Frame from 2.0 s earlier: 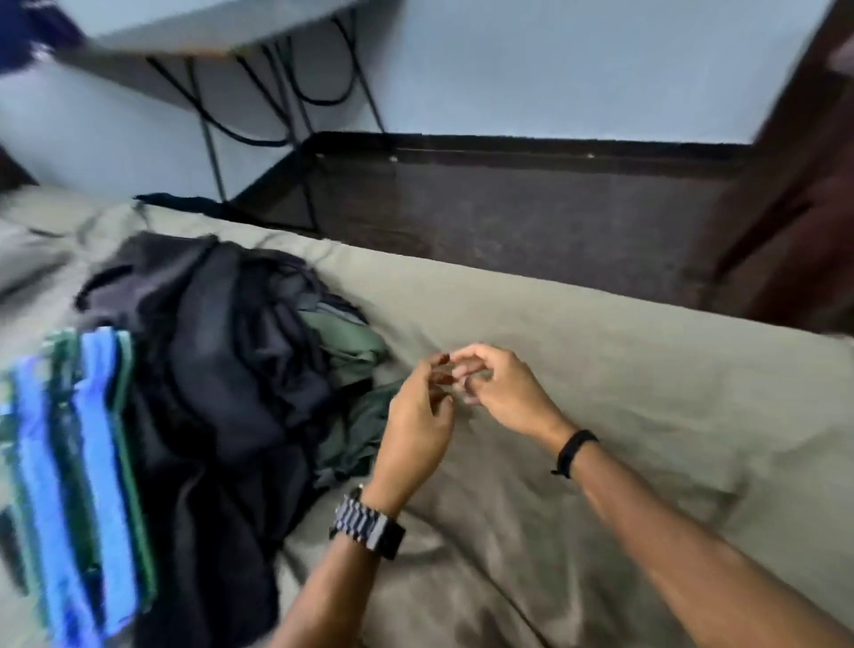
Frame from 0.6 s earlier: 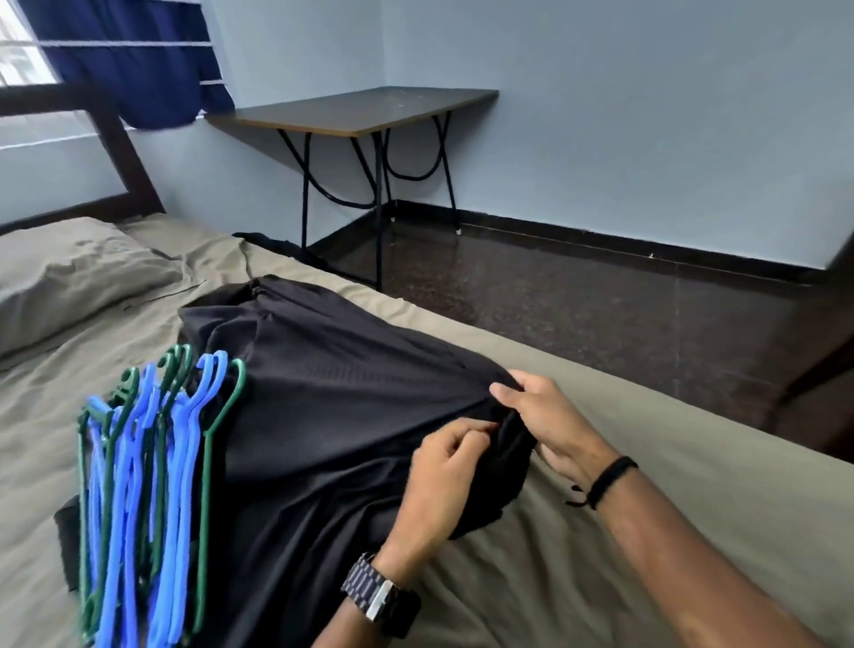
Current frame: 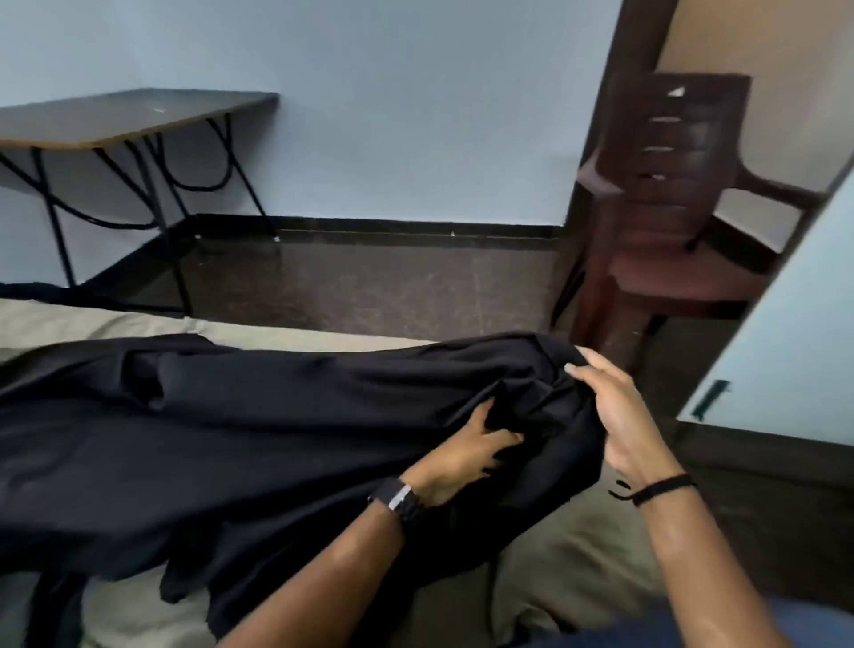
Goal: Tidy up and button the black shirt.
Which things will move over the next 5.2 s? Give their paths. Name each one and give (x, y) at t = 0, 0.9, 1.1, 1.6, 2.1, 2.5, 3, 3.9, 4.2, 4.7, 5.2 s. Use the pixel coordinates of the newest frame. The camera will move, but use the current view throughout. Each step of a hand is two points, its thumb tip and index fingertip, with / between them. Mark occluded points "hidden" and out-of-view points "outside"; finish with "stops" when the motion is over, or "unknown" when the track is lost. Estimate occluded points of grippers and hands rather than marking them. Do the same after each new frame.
black button-up shirt: (287, 448) (350, 485) (391, 473) (469, 496) (481, 484) (529, 430) (555, 285) (694, 20) outside outside hidden
left hand: (522, 437)/(498, 390) (466, 421)/(482, 409) (552, 396)/(572, 378) (536, 371)/(534, 360) (548, 387)/(538, 383) (616, 287)/(620, 289) (678, 50)/(671, 26) outside outside unknown
right hand: (562, 367)/(551, 347) (594, 419)/(599, 414) (579, 417)/(590, 433) (597, 443)/(621, 434) (616, 420)/(623, 428) (621, 326)/(627, 318) (719, 179)/(683, 142) outside outside unknown

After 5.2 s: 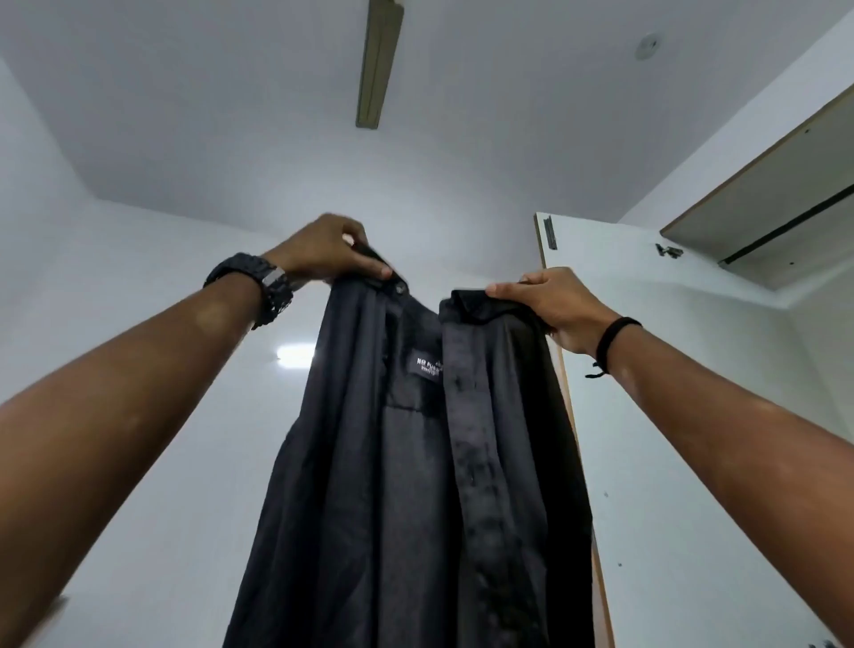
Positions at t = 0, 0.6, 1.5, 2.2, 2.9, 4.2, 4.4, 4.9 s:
black button-up shirt: (414, 481) outside outside outside outside outside outside outside
left hand: (389, 277)/(363, 261) (347, 504)/(324, 506) outside outside outside outside outside outside
right hand: (486, 291)/(521, 299) (407, 524)/(421, 526) outside outside outside outside outside outside

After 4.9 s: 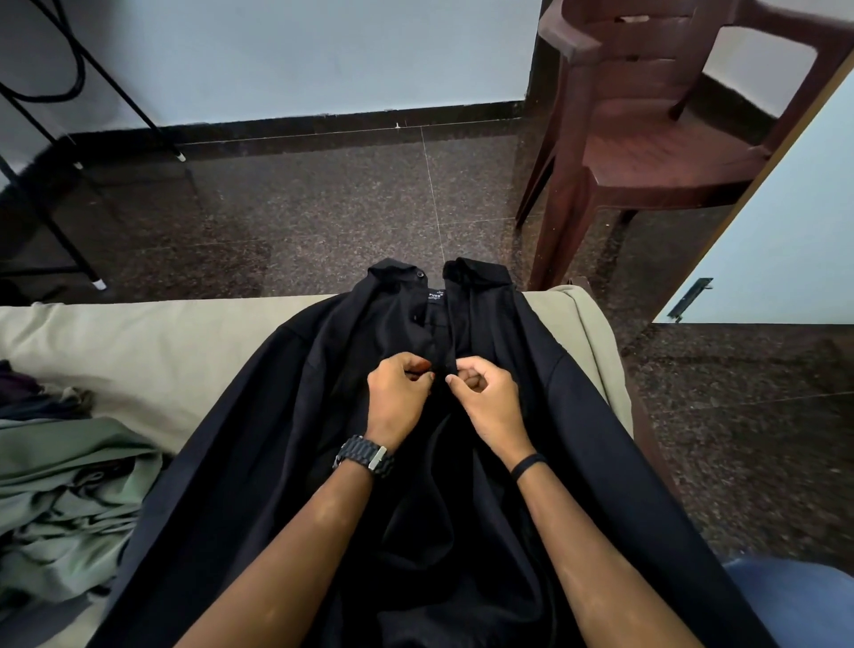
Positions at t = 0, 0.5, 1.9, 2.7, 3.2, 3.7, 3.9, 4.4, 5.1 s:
left hand: (428, 375)/(429, 368) (434, 373)/(437, 375) (447, 354)/(445, 350) (432, 361)/(433, 352) (386, 380)/(402, 371) (416, 368)/(409, 360) (414, 374)/(410, 363) (446, 373)/(447, 379) (444, 380)/(453, 384)
right hand: (450, 375)/(451, 364) (449, 378)/(447, 365) (460, 358)/(455, 361) (429, 382)/(440, 374) (451, 404)/(458, 379) (431, 385)/(437, 382) (439, 394)/(457, 383) (457, 379)/(457, 380) (455, 387)/(454, 384)

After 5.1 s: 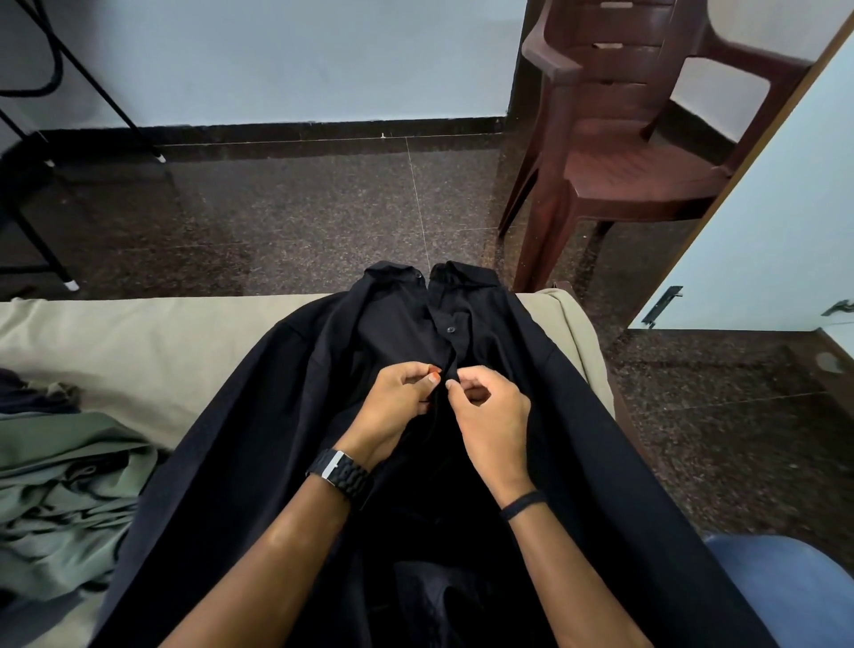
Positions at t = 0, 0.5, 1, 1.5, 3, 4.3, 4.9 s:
black button-up shirt: (420, 470) (420, 473) (420, 476) (423, 476) (429, 485) (420, 492) (417, 497)
left hand: (439, 374)/(449, 377) (433, 377)/(446, 379) (427, 389)/(439, 371) (441, 385)/(446, 377) (438, 383)/(448, 389) (418, 407)/(421, 391) (418, 416)/(414, 401)
right hand: (451, 379)/(451, 376) (458, 382)/(460, 378) (460, 380)/(462, 378) (448, 380)/(448, 376) (453, 388)/(448, 390) (469, 413)/(463, 403) (457, 440)/(459, 424)

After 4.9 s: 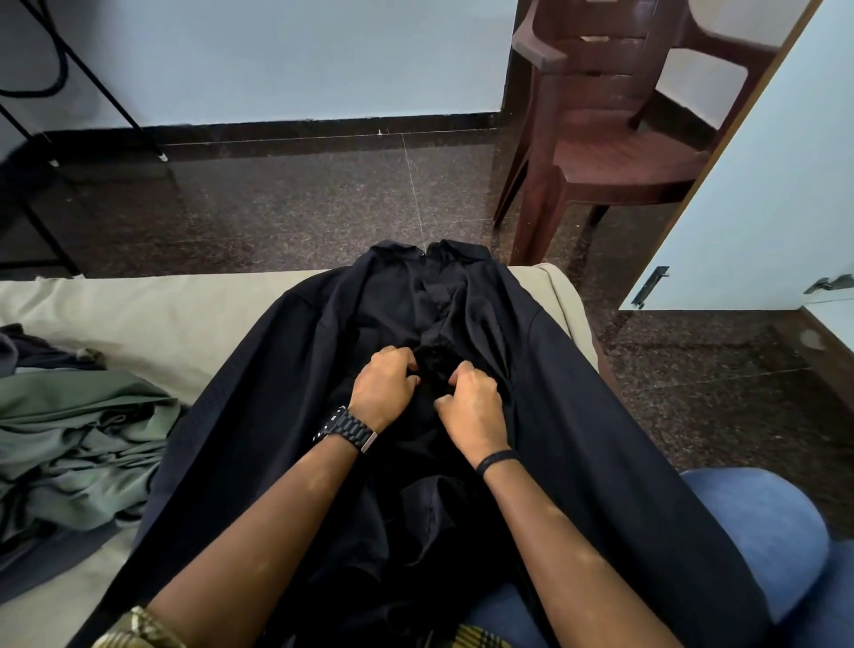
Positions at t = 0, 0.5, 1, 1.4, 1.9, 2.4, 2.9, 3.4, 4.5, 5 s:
black button-up shirt: (416, 448) (419, 453) (423, 457) (426, 459) (424, 465) (424, 470) (424, 469) (434, 412) (424, 413) (428, 422)
left hand: (416, 375)/(413, 363) (415, 375)/(421, 374) (429, 395)/(417, 376) (410, 389)/(405, 394) (445, 401)/(437, 373) (446, 408)/(432, 399) (437, 390)/(439, 384) (464, 248)/(462, 241) (445, 286)/(452, 280) (449, 313)/(450, 292)
right hand: (453, 395)/(454, 381) (466, 392)/(449, 385) (467, 395)/(451, 390) (462, 389)/(458, 375) (470, 397)/(458, 372) (449, 406)/(466, 367) (443, 401)/(448, 364) (473, 260)/(491, 241) (469, 340)/(456, 332) (465, 359)/(478, 343)

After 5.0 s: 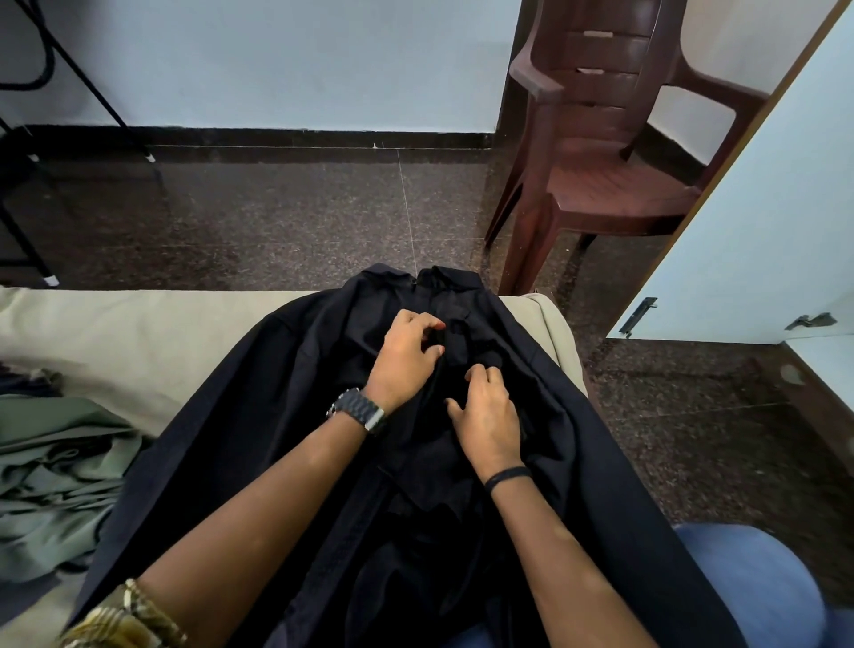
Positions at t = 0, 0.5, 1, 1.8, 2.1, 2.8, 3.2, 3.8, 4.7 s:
black button-up shirt: (411, 461) (410, 470) (411, 474) (411, 494) (415, 504) (419, 505) (417, 506) (419, 506) (420, 499)
left hand: (437, 345)/(440, 323) (437, 392)/(438, 381) (457, 396)/(450, 388) (449, 409)/(457, 416) (457, 411)/(463, 419) (466, 401)/(478, 421) (465, 405)/(481, 418) (465, 400)/(480, 423) (461, 387)/(473, 416)
right hand: (452, 394)/(467, 378) (476, 390)/(471, 386) (464, 397)/(469, 388) (462, 413)/(462, 406) (473, 423)/(469, 412) (473, 418)/(473, 411) (472, 419)/(470, 403) (476, 413)/(472, 417) (475, 412)/(469, 400)

